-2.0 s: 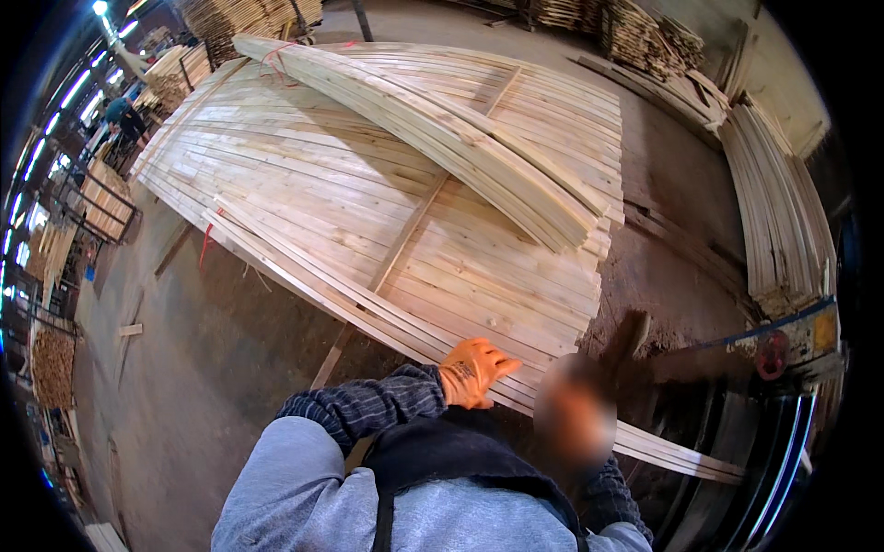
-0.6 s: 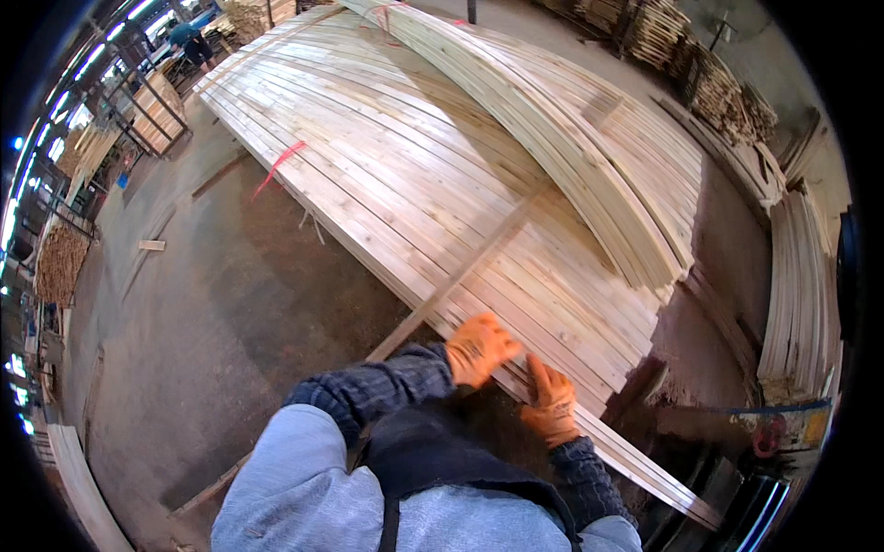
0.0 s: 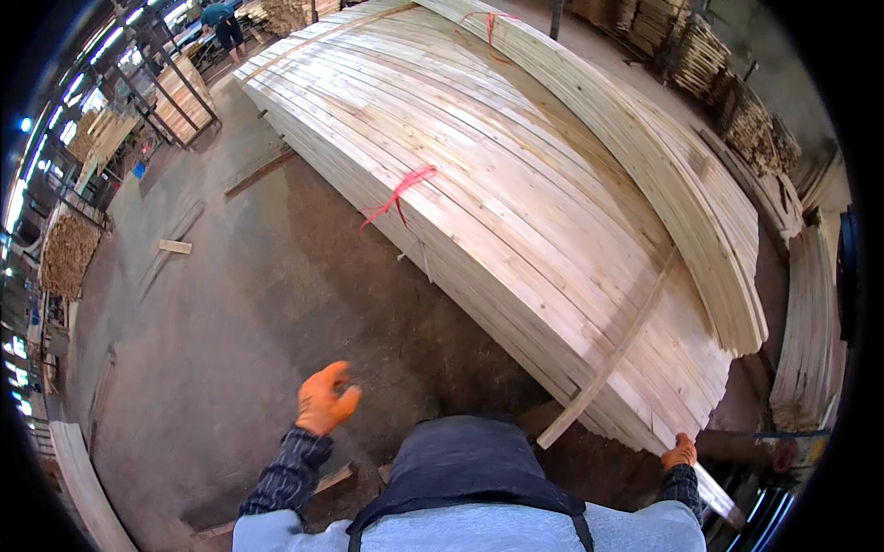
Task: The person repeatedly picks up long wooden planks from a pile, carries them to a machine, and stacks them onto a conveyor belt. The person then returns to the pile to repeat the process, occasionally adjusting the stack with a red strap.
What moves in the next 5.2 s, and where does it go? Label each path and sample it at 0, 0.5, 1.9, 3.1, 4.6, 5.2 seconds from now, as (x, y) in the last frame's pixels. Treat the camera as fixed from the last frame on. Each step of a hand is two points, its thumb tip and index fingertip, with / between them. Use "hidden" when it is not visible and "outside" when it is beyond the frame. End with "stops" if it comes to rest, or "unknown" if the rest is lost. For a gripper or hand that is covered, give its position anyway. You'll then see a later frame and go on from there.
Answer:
red plastic strap: (401, 190) (401, 190) (342, 133) (439, 199) (221, 278) (202, 296)
left hand: (359, 389)/(346, 363) (388, 239)/(368, 220) (280, 134)/(288, 132) (408, 226)/(402, 216) (42, 264)/(37, 254) (109, 154)/(109, 153)
right hand: (667, 448)/(678, 432) (516, 275)/(516, 253) (469, 181)/(473, 180) (495, 185)/(507, 166) (429, 242)/(424, 211) (363, 176)/(351, 144)

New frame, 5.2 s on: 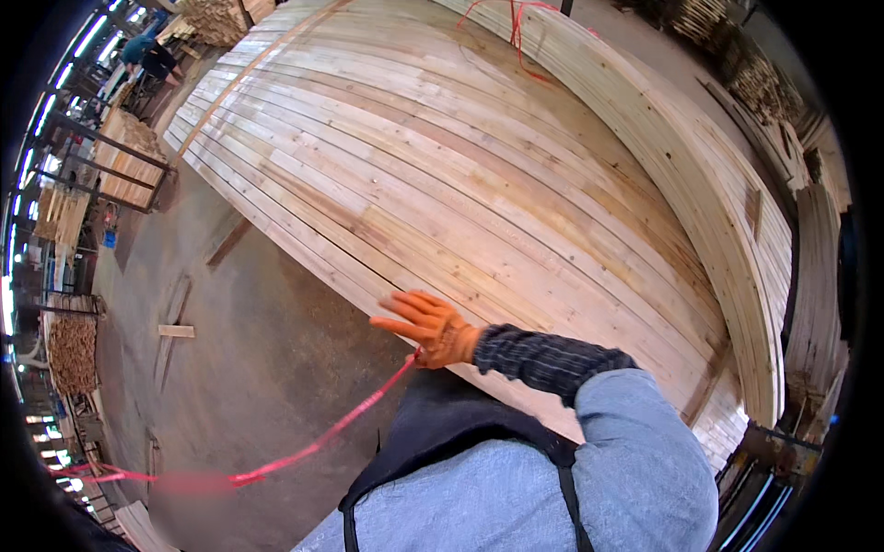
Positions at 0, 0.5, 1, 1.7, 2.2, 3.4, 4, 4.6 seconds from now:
red plastic strap: (262, 472) outside (417, 133) (446, 89) stops
red plastic strap: (517, 25) (517, 25) (517, 25) (509, 15) (498, 21) (506, 31) (517, 16) (438, 64)
left hand: (74, 366)/(72, 361) (99, 257)/(104, 254) (366, 252)/(355, 248) (496, 20)/(489, 19) (333, 67)/(342, 66) (483, 145)/(501, 148) (507, 24)/(506, 24) (304, 144)/(307, 139)
right hand: (410, 358)/(380, 323) (534, 15)/outside (599, 76)/(620, 52) (616, 104)/(639, 75) stops

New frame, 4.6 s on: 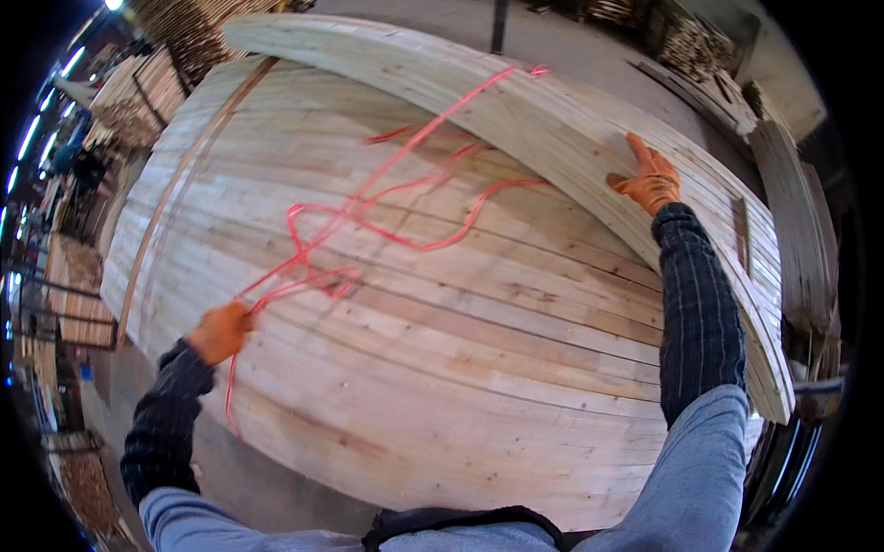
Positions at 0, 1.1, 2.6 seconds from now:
large bundle of long wooden planks: (532, 127) (532, 127) (495, 180)
red plastic strap: (403, 241) (348, 217) (235, 375)
red plastic strap: (373, 179) (239, 331) (258, 505)
left hand: (244, 334)/(245, 324) (318, 281)/(318, 264) (182, 530)/(184, 532)
right hand: (612, 179)/(631, 133) (629, 161)/(635, 135) (599, 223)/(603, 204)

